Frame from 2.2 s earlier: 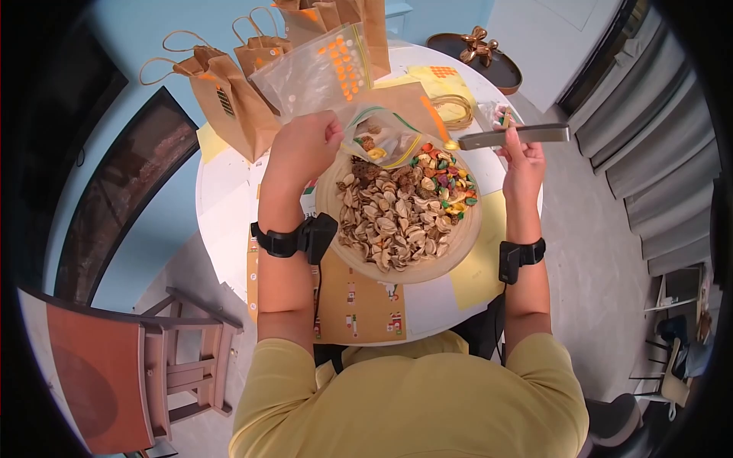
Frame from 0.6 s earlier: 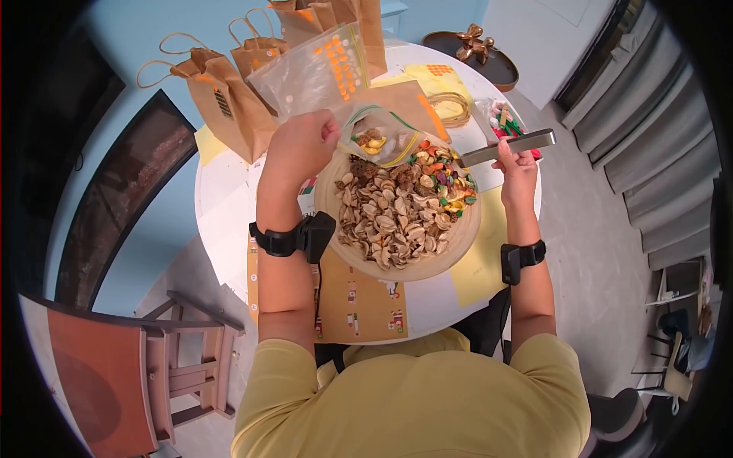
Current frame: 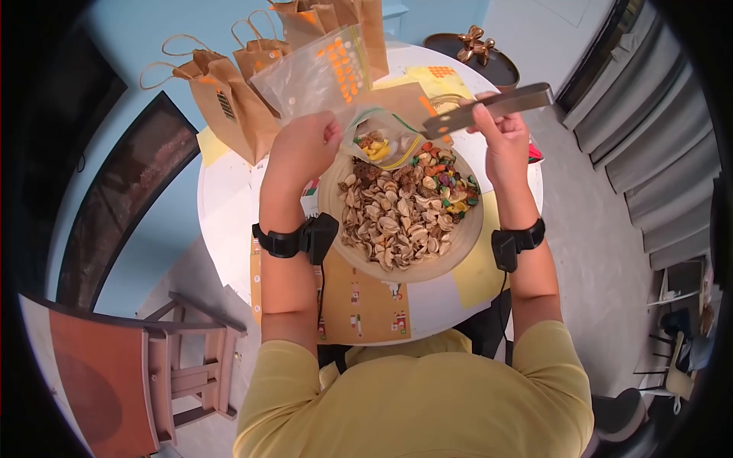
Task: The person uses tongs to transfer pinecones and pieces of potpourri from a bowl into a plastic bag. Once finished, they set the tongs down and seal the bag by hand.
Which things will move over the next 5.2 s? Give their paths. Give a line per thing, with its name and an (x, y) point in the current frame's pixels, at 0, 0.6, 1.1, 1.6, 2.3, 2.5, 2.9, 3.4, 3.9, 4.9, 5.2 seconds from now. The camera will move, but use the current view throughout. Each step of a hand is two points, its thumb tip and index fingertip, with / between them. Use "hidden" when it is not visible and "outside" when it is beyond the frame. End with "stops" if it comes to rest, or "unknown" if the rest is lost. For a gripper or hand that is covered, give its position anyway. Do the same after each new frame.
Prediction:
metal tongs: (487, 110) (501, 160) (503, 152) (505, 144) (486, 107) (488, 125) (494, 153) (517, 182) (508, 195) (498, 112) (502, 169)
right hand: (479, 107)/(479, 97) (493, 154)/(496, 151) (497, 145)/(497, 143) (498, 138)/(497, 136) (476, 101)/(479, 92) (477, 123)/(480, 115) (482, 153)/(487, 144) (502, 184)/(508, 172) (496, 195)/(499, 185) (487, 107)/(491, 95) (489, 171)/(494, 159)

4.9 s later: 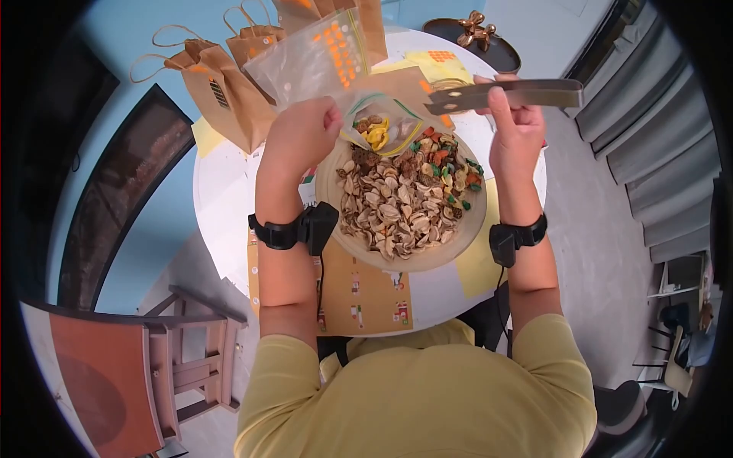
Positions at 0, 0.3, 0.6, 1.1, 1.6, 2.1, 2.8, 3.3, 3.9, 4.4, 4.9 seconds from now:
metal tongs: (504, 96) (507, 156) (506, 177) (506, 178) (499, 176) (505, 146) (499, 120) (503, 152) (513, 152) stops
right hand: (492, 91)/(496, 78) (493, 158)/(498, 145) (491, 179)/(495, 168) (493, 178)/(497, 168) (487, 171)/(490, 165) (495, 143)/(497, 134) (487, 116)/(491, 106) (495, 148)/(498, 142) (506, 145)/(508, 141) (504, 151)/(504, 143) (499, 157)/(502, 147)

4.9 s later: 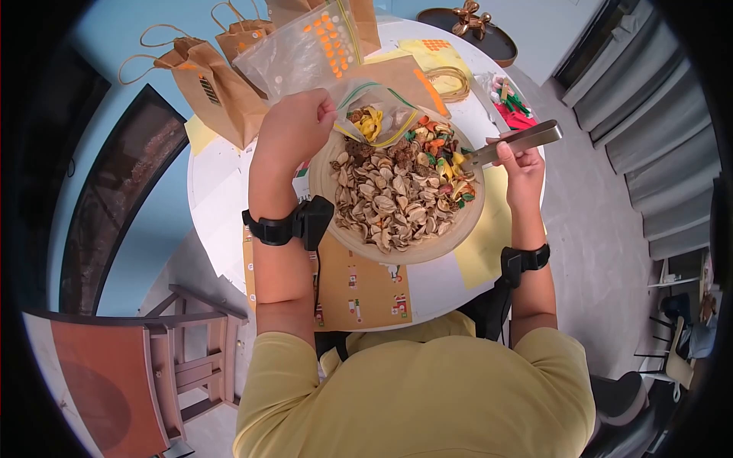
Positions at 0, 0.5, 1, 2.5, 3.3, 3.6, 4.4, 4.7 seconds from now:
metal tongs: (511, 144) (478, 72) (493, 132) (495, 144) (489, 82) (489, 134) (497, 147) (469, 97)
right hand: (496, 145)/(499, 135) (463, 68)/(463, 57) (474, 135)/(481, 126) (474, 146)/(480, 140) (468, 84)/(474, 67) (473, 137)/(479, 127) (478, 150)/(483, 143) (444, 105)/(453, 90)

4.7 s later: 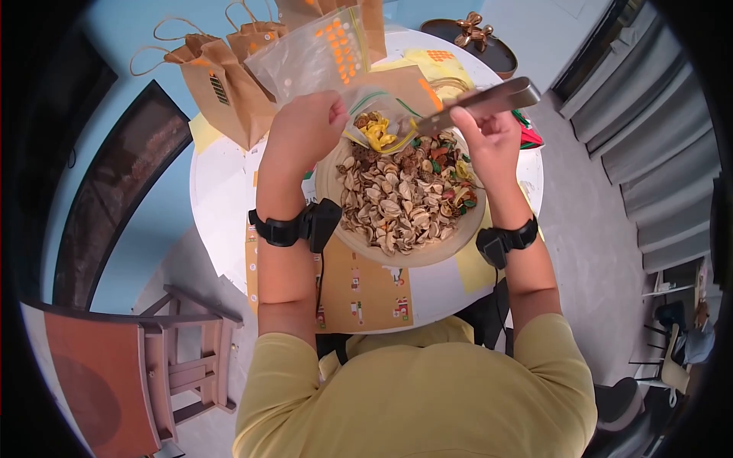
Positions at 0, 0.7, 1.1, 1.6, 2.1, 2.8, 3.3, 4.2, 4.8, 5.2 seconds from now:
metal tongs: (476, 106) (495, 143) (506, 143) (484, 75) (526, 162) (506, 226) stops
clear zip bag with green and yellow seal: (383, 123) (384, 123) (384, 122) (384, 122) (385, 122) (386, 122) (380, 121) (333, 54) (364, 123) (364, 132)
right hand: (453, 113)/(461, 99) (481, 145)/(487, 137) (489, 142)/(495, 135) (457, 79)/(466, 65) (525, 149)/(519, 148) (503, 177)/(509, 181) (414, 119)/(429, 118) (381, 33)/(390, 36) (513, 187)/(514, 197) (486, 205)/(497, 213)

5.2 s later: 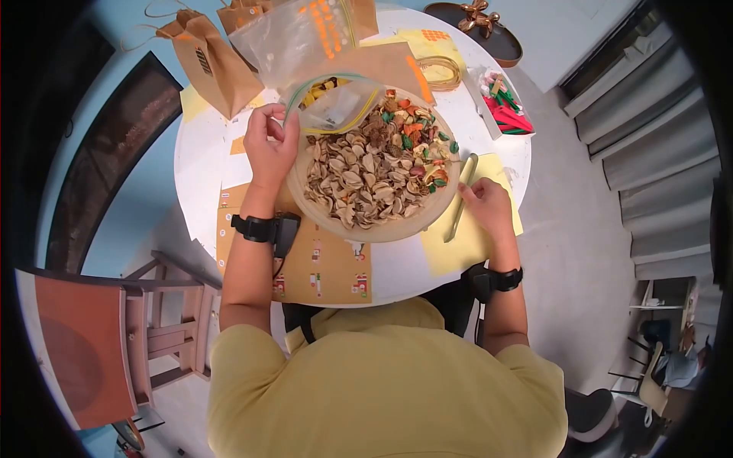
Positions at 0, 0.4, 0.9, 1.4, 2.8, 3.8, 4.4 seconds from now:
metal tongs: (462, 197) (455, 204) (459, 208) (418, 167) (365, 110) (370, 88) (287, 133)
left hand: (294, 116)/(283, 110) (287, 117)/(279, 115) (291, 120)/(283, 125) (288, 122)/(275, 118) (291, 132)/(289, 132) (266, 118)/(262, 114) (291, 123)/(284, 128)
right hand: (462, 187)/(474, 198) (474, 190)/(489, 201) (471, 199)/(488, 200) (498, 171)/(486, 156) (423, 160)/(435, 137) (457, 124)/(464, 113) (413, 153)/(428, 136)

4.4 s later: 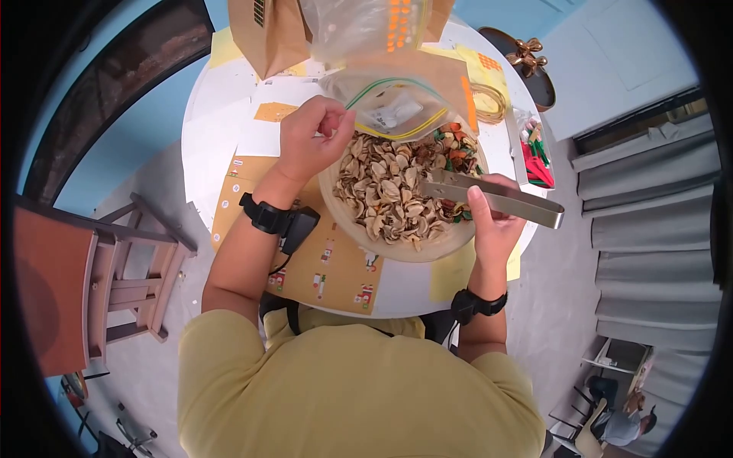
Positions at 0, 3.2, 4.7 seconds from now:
metal tongs: (494, 198) (493, 154) (477, 175)
right hand: (470, 190)/(485, 177) (470, 143)/(482, 136) (450, 170)/(461, 160)

